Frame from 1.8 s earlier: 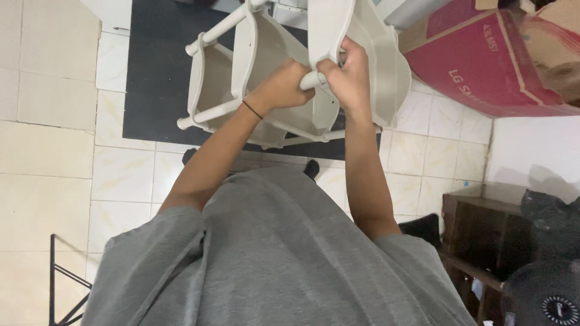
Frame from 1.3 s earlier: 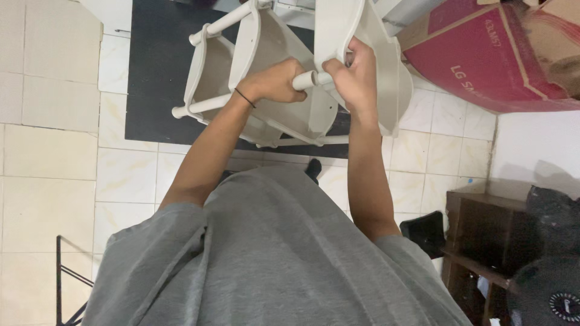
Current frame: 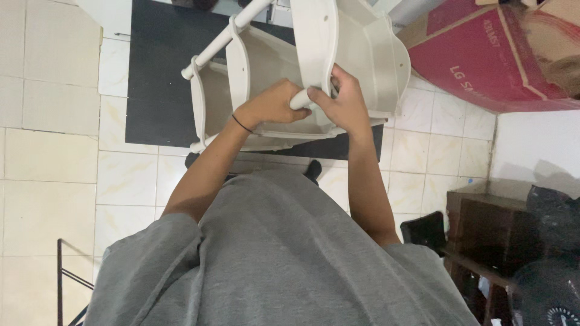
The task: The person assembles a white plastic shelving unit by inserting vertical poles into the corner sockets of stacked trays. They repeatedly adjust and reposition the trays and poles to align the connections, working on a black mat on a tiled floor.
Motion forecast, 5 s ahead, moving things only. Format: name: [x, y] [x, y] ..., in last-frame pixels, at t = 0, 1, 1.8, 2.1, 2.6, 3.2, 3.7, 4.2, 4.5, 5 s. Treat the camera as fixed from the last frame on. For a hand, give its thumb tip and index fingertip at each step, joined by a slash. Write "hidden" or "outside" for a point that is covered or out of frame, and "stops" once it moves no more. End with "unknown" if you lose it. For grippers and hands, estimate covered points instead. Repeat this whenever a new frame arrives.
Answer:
white plastic shelving unit: [258, 83] [259, 113] [264, 118] [264, 121] [256, 115] [246, 97] [238, 107] [235, 100] [234, 98] [198, 85]
white plastic tray: [353, 56] [344, 76] [341, 59] [343, 61] [347, 82] [360, 73] [352, 85] [354, 86] [346, 85] [332, 74]
white plastic pole: [373, 122] hidden [372, 121] [373, 124] [359, 135] [319, 148] [300, 155] [298, 151] [296, 150] [263, 134]
white plastic pole: [276, 113] [290, 158] [294, 166] [294, 166] [272, 164] [179, 136] [173, 142] [157, 130] [154, 126] [109, 116]
left hand: [306, 115]/[302, 110] [290, 36]/[282, 10] [287, 46]/[274, 48] [289, 47]/[276, 49] [276, 48]/[259, 49] [202, 15]/[201, 18] [195, 38]/[160, 31] [263, 152]/[260, 149] [255, 153]/[248, 145] [225, 142]/[219, 131]
right hand: [310, 92]/[313, 68] [318, 86]/[311, 55] [316, 95]/[309, 65] [312, 98]/[311, 62] [322, 80]/[338, 42] [370, 79]/[392, 45] [369, 88]/[385, 56] [359, 86]/[379, 59] [353, 96]/[363, 73] [335, 115]/[335, 95]

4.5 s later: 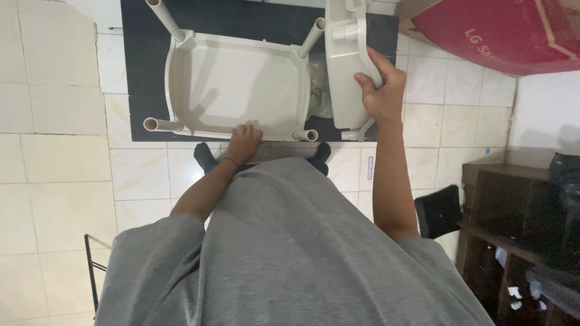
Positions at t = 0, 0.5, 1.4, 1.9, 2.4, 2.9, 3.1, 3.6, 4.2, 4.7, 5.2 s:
white plastic shelving unit: [237, 87] [199, 77] [196, 85] [196, 85] [196, 85] [196, 85] [196, 85] [196, 85] [196, 85] [196, 85] [217, 73]
white plastic tray: [349, 65] [331, 57] [345, 87] [326, 74] [311, 57] [299, 64] [294, 69] [306, 89] [307, 82] [309, 71] [309, 71]
green cloth: [319, 92] [319, 92] [319, 92] hidden hidden hidden hidden [351, 87] stops
white plastic pole: [305, 135] [270, 121] [266, 113] stops
white plastic pole: [162, 125] [119, 119] [122, 134] [122, 134] [122, 134] [122, 134] [122, 134] [122, 134] [122, 134] [122, 134] [151, 114]
left hand: [263, 142]/[256, 135] [232, 134]/[225, 124] [314, 125]/[307, 117] [299, 129]/[290, 108] [292, 116]/[286, 104] [279, 122]/[273, 110] [276, 127]/[268, 114] [274, 141]/[279, 134] [278, 121]/[270, 114] [284, 132]/[276, 120] [250, 118]/[254, 114]
right hand: [357, 77]/[366, 50] [339, 101]/[336, 80] [336, 151]/[321, 139] [326, 154]/[325, 148] [309, 144]/[310, 131] [295, 125]/[296, 115] [301, 123]/[303, 111] [346, 114]/[348, 101] [332, 122]/[338, 105] [333, 121]/[347, 109] [282, 120]/[281, 93]

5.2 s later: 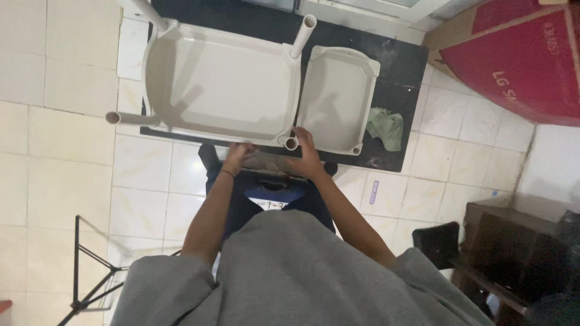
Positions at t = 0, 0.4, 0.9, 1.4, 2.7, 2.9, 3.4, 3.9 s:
white plastic shelving unit: [222, 86] [215, 88] [221, 92] [222, 91] [221, 93] [222, 92] [220, 96] [220, 103]
white plastic pole: [289, 143] [282, 133] [279, 140] [281, 140] [279, 133] stops
white plastic pole: [132, 119] [137, 118] [137, 107] [137, 103] [137, 105] [139, 105] [138, 109] [143, 107]
left hand: [251, 144]/[255, 138] [253, 134]/[257, 132] [250, 130]/[251, 131] [278, 144]/[276, 127] [278, 139]/[277, 130] [279, 140]/[279, 129] [282, 141]/[281, 129] [278, 138]/[276, 126]
right hand: [288, 158]/[294, 129] [276, 137]/[281, 127] [277, 150]/[277, 132] [273, 139]/[273, 134] [271, 135]/[281, 138] [271, 134]/[281, 135] [276, 135]/[285, 140] [274, 128]/[281, 129]

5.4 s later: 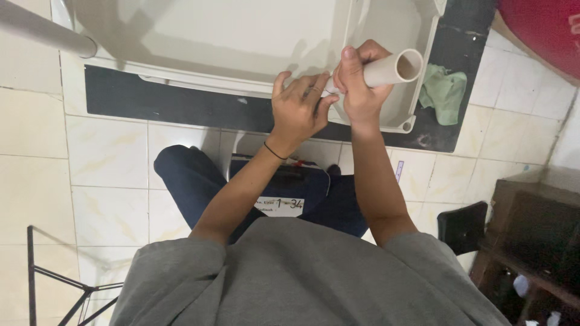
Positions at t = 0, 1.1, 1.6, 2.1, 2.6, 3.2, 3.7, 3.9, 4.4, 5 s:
white plastic shelving unit: [217, 32] [217, 10] [221, 21] [195, 27] [216, 35] [214, 57] [222, 83] [222, 83] [218, 86] [233, 70]
white plastic pole: [373, 74] [396, 60] [383, 65] [389, 63] [379, 83] [379, 87] [369, 87] [369, 89] [371, 91] [382, 92]
left hand: [337, 94]/[328, 72] [348, 105]/[338, 80] [346, 108]/[336, 84] [343, 112]/[334, 90] [341, 116]/[332, 96] [340, 118]/[333, 98] [341, 121]/[332, 99] [341, 122]/[332, 101] [341, 125]/[332, 102] [345, 126]/[334, 107]
right hand: [351, 49]/[356, 71] [366, 39]/[375, 53] [356, 48]/[368, 62] [362, 47]/[377, 55] [348, 82]/[367, 88] [352, 68]/[359, 92] [346, 71]/[358, 72] [346, 76]/[359, 83] [350, 77]/[357, 82] [352, 109]/[366, 106]

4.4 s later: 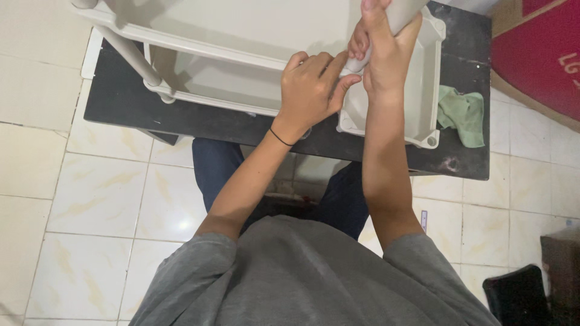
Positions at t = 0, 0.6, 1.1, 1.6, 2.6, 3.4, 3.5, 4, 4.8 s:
white plastic shelving unit: [227, 25] outside outside [237, 2] outside outside outside outside [244, 21]
white plastic pole: [393, 18] [407, 12] [406, 15] [403, 16] [416, 18] [419, 2] [429, 3] [438, 43] hidden
left hand: [361, 76]/[348, 51] [366, 76]/[352, 56] [365, 77]/[353, 56] [366, 79]/[349, 66] [371, 80]/[355, 71] [370, 79]/[359, 58] [371, 79]/[360, 56] [365, 77]/[355, 54] [365, 87]/[360, 56]
right hand: outside/[377, 15] [375, 35]/[388, 44] [378, 8]/[374, 33] [374, 28]/[382, 48] [375, 46]/[383, 56] outside/[392, 28] outside/[408, 22] [427, 39]/[432, 34] [357, 94]/[375, 59]

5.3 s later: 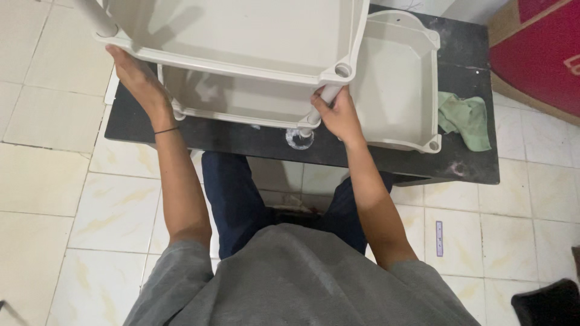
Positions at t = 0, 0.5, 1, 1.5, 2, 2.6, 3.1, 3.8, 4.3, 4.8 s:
white plastic shelving unit: [237, 32] [243, 33] [241, 41] [249, 31] [250, 15] [249, 14] [251, 9] [254, 8] [259, 3] [259, 8]
white plastic pole: [95, 14] [84, 5] [98, 21] [113, 10] outside outside outside outside outside outside
left hand: [110, 47]/[107, 34] [114, 47]/[150, 55] [122, 59]/[154, 65] [109, 59]/[101, 30] [129, 28]/[119, 10] [125, 29]/[115, 16] [128, 34]/[121, 19] [134, 31]/[117, 10] [134, 36]/[124, 21] [134, 32]/[119, 12]
right hand: [313, 98]/[325, 83] [320, 98]/[330, 84] [319, 101]/[327, 85] [302, 112]/[332, 104] [84, 5]/outside outside outside outside outside outside/[73, 1]

